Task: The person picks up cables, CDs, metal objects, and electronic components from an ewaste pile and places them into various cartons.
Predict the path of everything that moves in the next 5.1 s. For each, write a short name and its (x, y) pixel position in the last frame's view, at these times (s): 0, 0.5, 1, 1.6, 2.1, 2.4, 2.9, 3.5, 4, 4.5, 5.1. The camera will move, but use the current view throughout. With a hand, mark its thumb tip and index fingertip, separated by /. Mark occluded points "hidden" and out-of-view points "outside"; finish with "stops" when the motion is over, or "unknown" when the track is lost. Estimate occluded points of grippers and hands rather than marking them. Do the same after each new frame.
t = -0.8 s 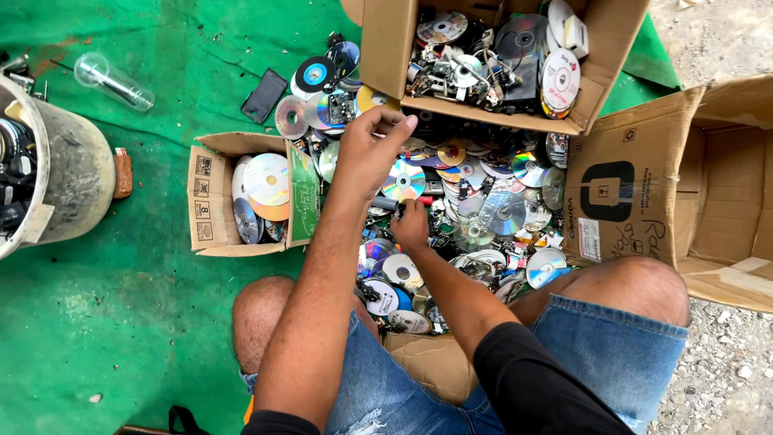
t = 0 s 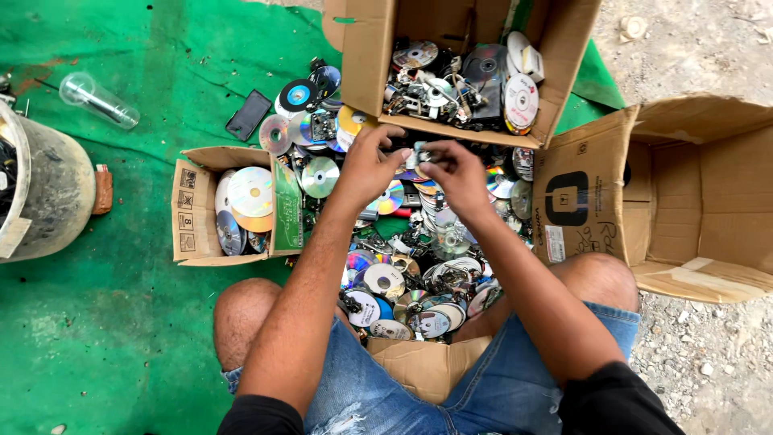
small circuit board with silver connector: (423, 156) (461, 165) (462, 154) (458, 151) hidden hidden hidden hidden hidden hidden hidden
small dark green circuit board: hidden hidden hidden hidden hidden hidden hidden hidden (403, 214) (470, 177) (468, 160)
left hand: (405, 152)/(401, 134) (450, 173)/(454, 157) (448, 159)/(456, 159) (443, 154)/(455, 144) (335, 97)/(337, 91) (311, 89)/(312, 83) (330, 92)/(333, 87) (334, 93)/(337, 90) (361, 102)/(363, 102) (458, 177)/(463, 165) (449, 166)/(450, 148)
right hand: (421, 168)/(425, 147) (467, 174)/(474, 150) (466, 158)/(472, 149) (462, 155)/(467, 140) (449, 129)/(450, 131) (414, 136)/(414, 132) (343, 251)/(336, 233) (383, 246)/(373, 232) (395, 223)/(399, 213) (473, 192)/(485, 162) (466, 176)/(483, 146)

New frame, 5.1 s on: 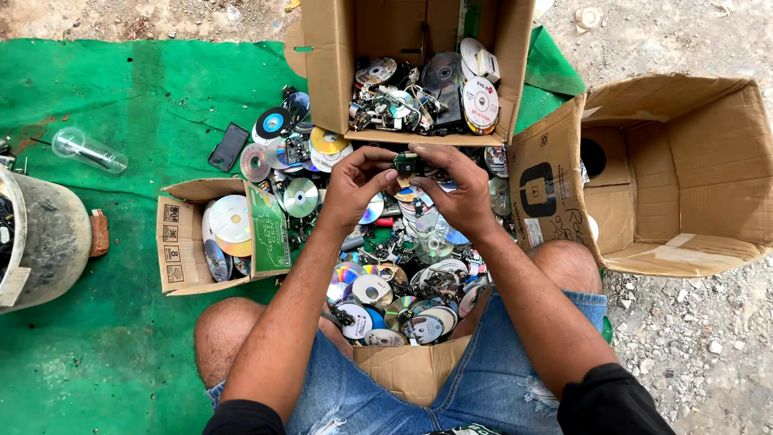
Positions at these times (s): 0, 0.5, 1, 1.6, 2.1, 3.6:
left hand: (395, 171)/(395, 154) (393, 162)/(393, 174) (372, 150)/(376, 160) (343, 132)/(349, 138) (352, 133)/(358, 139) (366, 143)/(371, 149)
right hand: (406, 179)/(415, 149) (419, 160)/(400, 161) (423, 159)/(409, 157) (415, 133)/(423, 128) (396, 254)/(385, 242) (380, 223)/(404, 217)

